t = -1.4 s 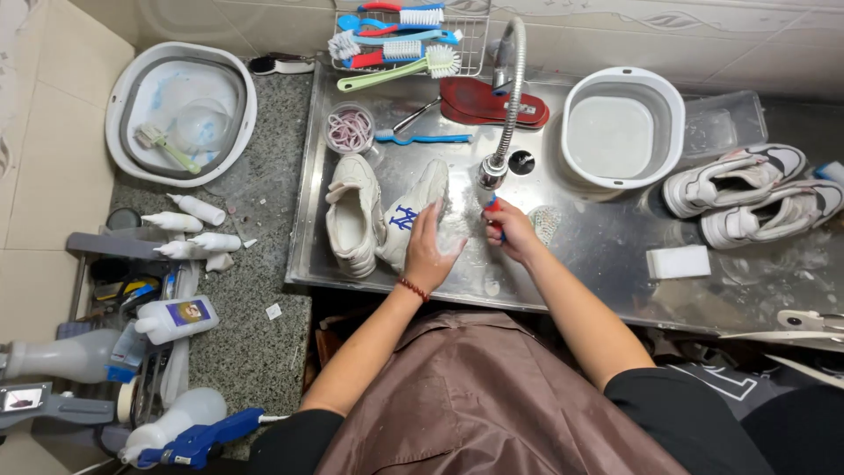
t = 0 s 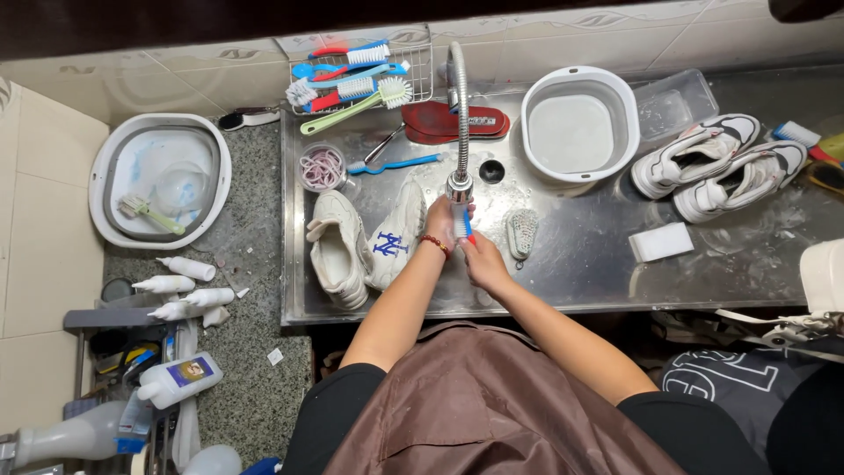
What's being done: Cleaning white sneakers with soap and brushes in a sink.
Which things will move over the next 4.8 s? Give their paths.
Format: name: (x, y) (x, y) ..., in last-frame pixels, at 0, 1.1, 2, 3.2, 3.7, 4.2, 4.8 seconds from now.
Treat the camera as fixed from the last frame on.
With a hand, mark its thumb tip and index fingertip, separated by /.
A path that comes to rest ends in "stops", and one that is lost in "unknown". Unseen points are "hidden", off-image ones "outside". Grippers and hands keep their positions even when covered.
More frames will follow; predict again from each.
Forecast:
blue and red scrub brush: (467, 231) (452, 234) (490, 230) (471, 238) (458, 259) (444, 264) (452, 264)
yellow soap bottle with green cap: hidden hidden outside outside outside (778, 118) (585, 268)
left hand: (452, 192)/(464, 191) (432, 196)/(437, 195) (475, 228)/(478, 231) (486, 236)/(469, 227) (475, 259)/(457, 250) (459, 266)/(440, 248) (463, 281)/(452, 248)
right hand: (461, 240)/(460, 237) (463, 183)/(458, 189) (489, 243)/(496, 224) unknown

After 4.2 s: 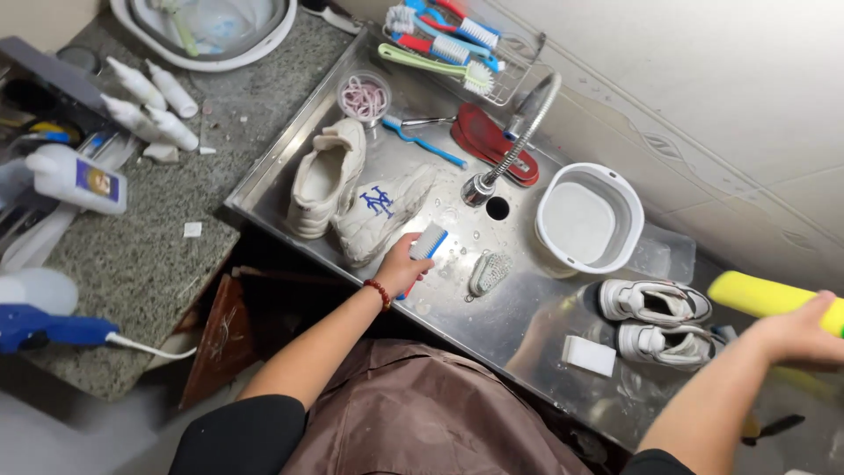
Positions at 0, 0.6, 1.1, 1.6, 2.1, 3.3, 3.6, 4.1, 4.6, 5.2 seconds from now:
white sneaker with blue NY logo: (384, 212) (384, 212) (384, 212) (384, 212) (384, 212) (384, 212) (384, 212) (384, 212) (383, 216) (401, 230)
blue and red scrub brush: (421, 255) (429, 258) (430, 264) (421, 268) (426, 267) (435, 264) (420, 255) (435, 273) (497, 205) (503, 161)
yellow soap bottle with green cap: (778, 300) (556, 325) (507, 308) (500, 282) (517, 287) (525, 308) (594, 295) stops
left hand: (433, 264)/(426, 239) (430, 279)/(438, 245) (431, 280)/(434, 254) (425, 286)/(430, 260) (425, 284)/(431, 259) (434, 280)/(442, 253) (417, 274)/(424, 250) (429, 289)/(436, 265) (403, 216)/(391, 169) (421, 248)/(429, 204)
right hand: (813, 296)/outside (550, 309)/(584, 322) (510, 315)/(510, 292) (499, 286)/(499, 280) (519, 290)/(516, 284) (523, 317)/(522, 292) (558, 291)/(581, 291) (486, 296)/(502, 284) (504, 190)/(503, 186) (508, 140)/(511, 131)

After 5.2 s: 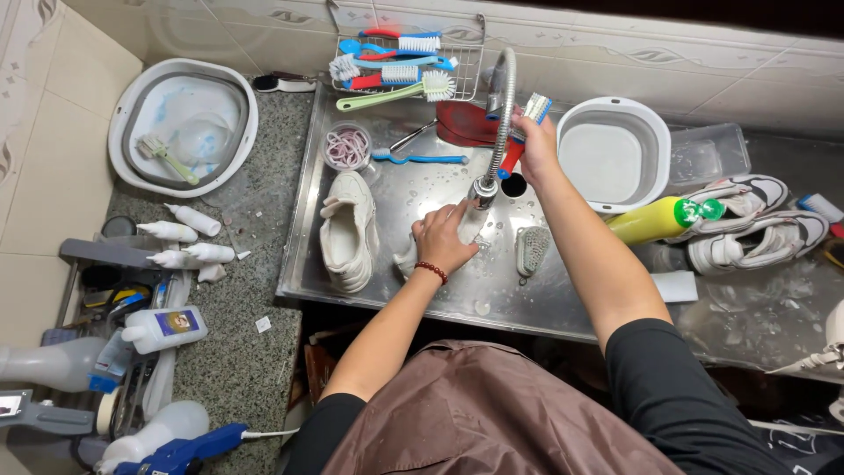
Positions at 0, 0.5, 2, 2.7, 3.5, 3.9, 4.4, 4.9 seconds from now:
white sneaker with blue NY logo: (444, 234) (449, 226) (456, 228) (449, 246) (455, 261) (465, 264) (476, 265) (471, 253)
blue and red scrub brush: (521, 136) (515, 172) (514, 198) (494, 189) (472, 175) (478, 186) (493, 169) (502, 176)
flexible chrome faucet hose with spray head: (502, 132) (508, 138) (503, 169) (489, 166) (464, 156) (461, 162) (484, 159) (490, 164)
left hand: (474, 246)/(467, 202) (474, 230)/(449, 187) (453, 204)/(417, 170) (430, 238)/(398, 198) (423, 245)/(404, 212) (431, 228)/(427, 200) (447, 212)/(452, 200) (425, 205)/(430, 201)
right hand: (519, 115)/(518, 105) (488, 168)/(502, 149) (489, 189)/(496, 182) (471, 179)/(482, 170) (445, 176)/(458, 155) (457, 180)/(466, 164) (469, 165)/(480, 150) (476, 168)/(489, 156)

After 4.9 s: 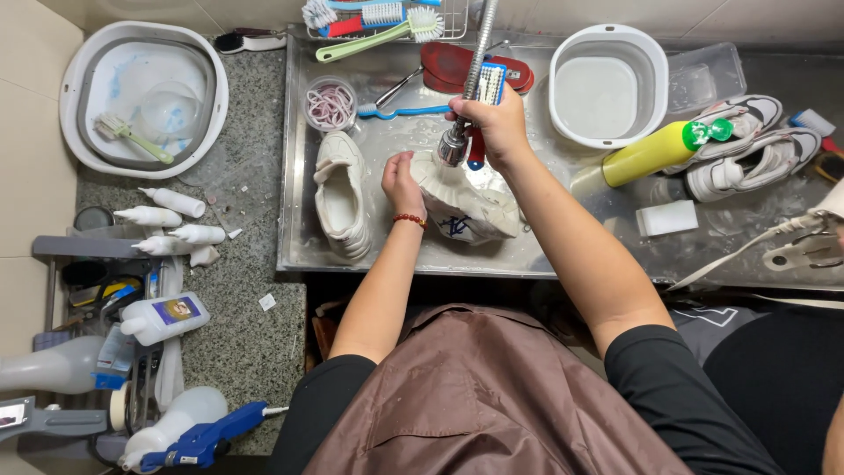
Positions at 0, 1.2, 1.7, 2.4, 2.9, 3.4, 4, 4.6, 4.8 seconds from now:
white sneaker with blue NY logo: (462, 202) (454, 204) (436, 192) (455, 208) (455, 206) (451, 199) (436, 200) (443, 198) (447, 196)
blue and red scrub brush: (485, 111) (484, 135) (519, 138) (481, 122) (461, 121) (477, 137) (518, 139) (517, 146) (522, 146)
flexible chrome faucet hose with spray head: (475, 74) (470, 86) (504, 86) (476, 83) (460, 80) (474, 83) (507, 90) stops
left hand: (408, 158)/(413, 154) (396, 177)/(403, 173) (381, 180)/(381, 167) (407, 176)/(415, 165) (400, 168)/(413, 161) (414, 172)/(399, 155) (398, 209)/(391, 182) (420, 228)/(401, 195) (425, 228)/(405, 195)
right hand: (458, 104)/(469, 90) (457, 124)/(459, 116) (492, 129)/(496, 125) (460, 103)/(463, 96) (447, 90)/(448, 88) (457, 115)/(456, 110) (494, 127)/(497, 123) stops

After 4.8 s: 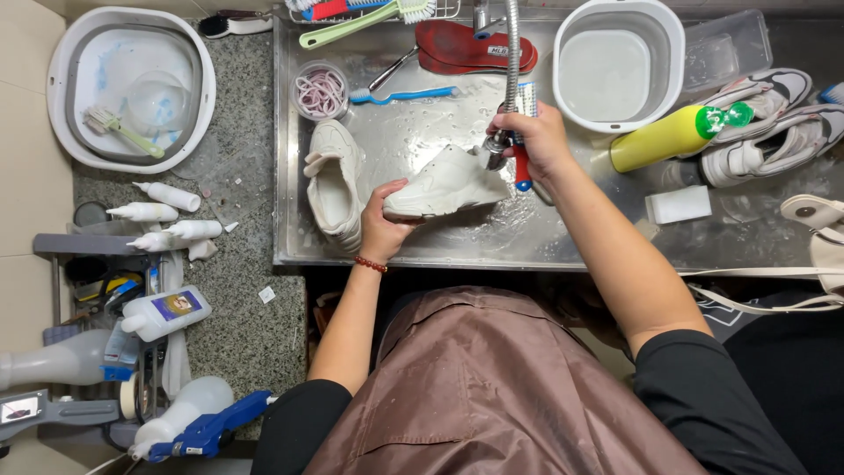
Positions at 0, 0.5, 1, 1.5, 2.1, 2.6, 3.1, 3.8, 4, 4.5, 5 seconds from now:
white sneaker with blue NY logo: (446, 186) (433, 185) (437, 184) (431, 193) (421, 181) (404, 173) (405, 165) (421, 168) (410, 184) (427, 196) (430, 194)
blue and red scrub brush: (525, 133) (482, 148) (501, 145) (525, 74) (503, 61) (551, 180) (448, 256) (482, 233) (511, 223) (435, 222) (422, 226)
flexible chrome faucet hose with spray head: (512, 79) (478, 81) (486, 80) (499, 85) stops
left hand: (424, 219)/(402, 186) (427, 212)/(402, 178) (425, 211)/(398, 178) (420, 212)/(387, 187) (409, 224)/(378, 201) (391, 223)/(358, 203) (394, 224)/(350, 203) (405, 220)/(363, 194) (401, 220)/(365, 198) (404, 240)/(388, 209) (395, 242)/(392, 205)
right hand: (498, 119)/(499, 114) (463, 121)/(460, 119) (477, 129)/(477, 122) (506, 66)/(503, 49) (493, 82)/(506, 44) (527, 173)/(544, 163) (440, 266)/(426, 239) (459, 250)/(458, 223) (503, 212)/(500, 197) (441, 232)/(433, 207) (429, 238)/(419, 218)

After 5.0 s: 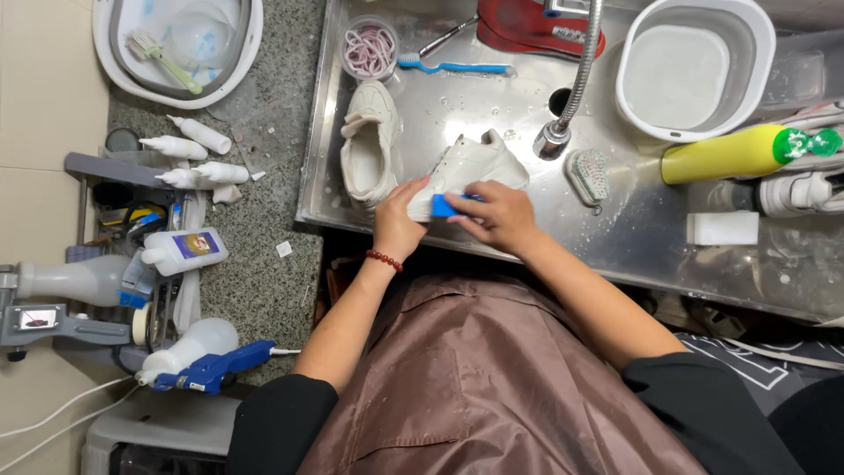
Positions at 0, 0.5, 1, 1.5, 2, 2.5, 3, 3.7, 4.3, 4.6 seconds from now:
blue and red scrub brush: (455, 206) (481, 202) (478, 205) (480, 209) (473, 208) (446, 210) (461, 197) (499, 205) (513, 205) (525, 189)
left hand: (423, 217)/(427, 178) (425, 214)/(431, 179) (424, 215)/(433, 179) (424, 217)/(432, 177) (422, 218)/(428, 179) (424, 223)/(424, 179) (423, 220)/(421, 176) (469, 211)/(470, 172) (492, 208)/(492, 167) (484, 199)/(485, 158)
right hand: (460, 219)/(454, 196) (472, 220)/(465, 197) (468, 223)/(462, 202) (470, 226)/(463, 206) (466, 225)/(460, 203) (458, 222)/(452, 201) (467, 213)/(462, 191) (499, 221)/(496, 197) (504, 216)/(507, 192) (511, 204)/(512, 178)

